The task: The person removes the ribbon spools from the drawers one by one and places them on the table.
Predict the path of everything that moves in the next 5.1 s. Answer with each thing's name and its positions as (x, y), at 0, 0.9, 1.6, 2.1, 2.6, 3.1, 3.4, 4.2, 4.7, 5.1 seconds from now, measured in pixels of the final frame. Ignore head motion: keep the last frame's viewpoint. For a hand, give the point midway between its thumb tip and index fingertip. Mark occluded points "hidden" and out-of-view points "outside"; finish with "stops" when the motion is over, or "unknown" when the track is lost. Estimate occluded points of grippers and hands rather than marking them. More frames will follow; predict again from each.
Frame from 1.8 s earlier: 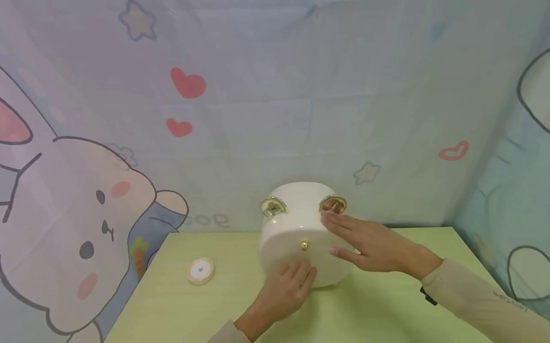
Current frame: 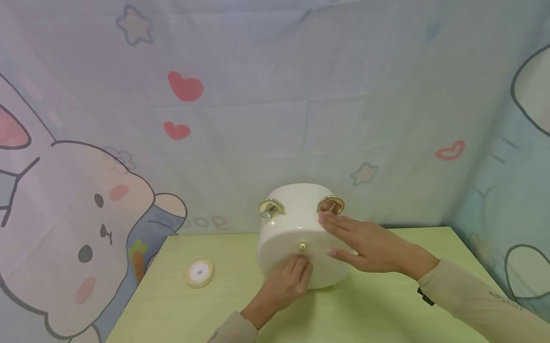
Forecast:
white middle drawer with gold knob: (307, 264) (306, 268) (307, 274) (309, 282) (311, 289) (312, 294) stops
left hand: (302, 259) (302, 264) (304, 277) (306, 292) (316, 317) (315, 324) (315, 324) (314, 322) (320, 332) (319, 318)

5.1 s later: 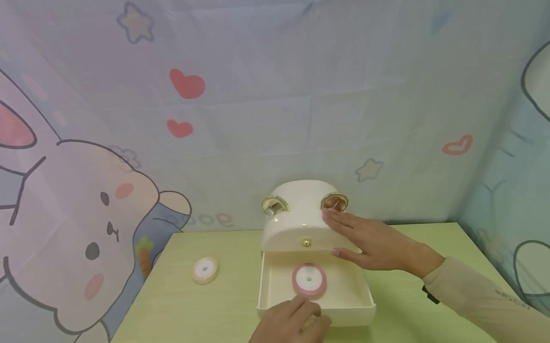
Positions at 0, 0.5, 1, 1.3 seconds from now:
left hand: (323, 316) (304, 273) (305, 267) (309, 265)

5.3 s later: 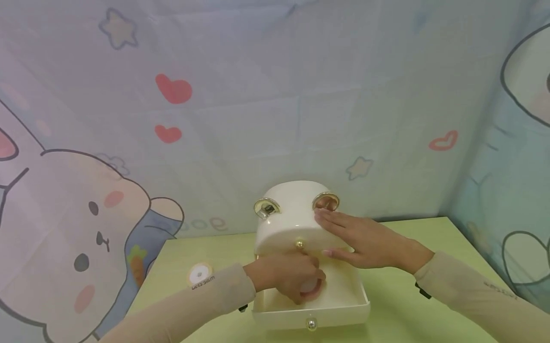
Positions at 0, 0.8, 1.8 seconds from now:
pink ribbon spool: (308, 285) (305, 284) (288, 281)
left hand: (305, 285) (305, 281) (289, 277)

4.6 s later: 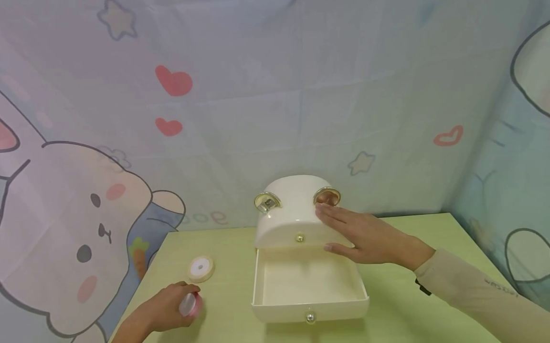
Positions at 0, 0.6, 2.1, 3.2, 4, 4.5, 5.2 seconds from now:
pink ribbon spool: (190, 305) (187, 306) (185, 306) hidden (179, 310) stops
left hand: (200, 297) (196, 297) (195, 297) (214, 303) unknown

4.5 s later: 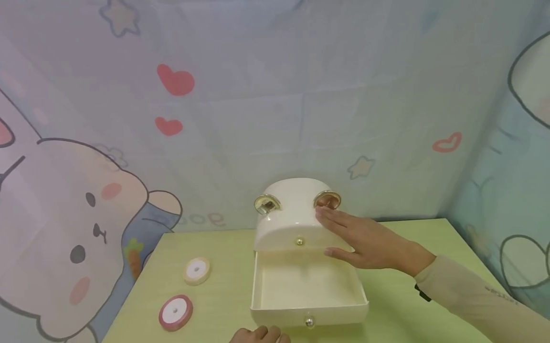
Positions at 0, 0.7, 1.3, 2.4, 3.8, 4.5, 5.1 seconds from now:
white middle drawer with gold knob: (308, 290) (308, 290) (309, 289) (309, 290) (303, 271) (302, 263) (302, 260)
left hand: (282, 342) (317, 331) (316, 325) (315, 322) (296, 275) (297, 261) (298, 257)

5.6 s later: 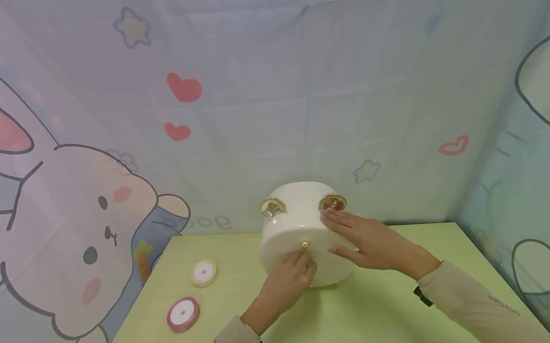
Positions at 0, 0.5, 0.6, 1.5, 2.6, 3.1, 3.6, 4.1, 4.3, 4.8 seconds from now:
white rounded bottom drawer: (316, 281) (316, 281) (316, 281) (316, 281) (310, 280) (309, 280) (310, 282) (310, 288) (311, 293) (314, 301)
left hand: (304, 262) (308, 278) (309, 280) (309, 285) (308, 276) (308, 275) (309, 280) (311, 292) (315, 304) (320, 328)

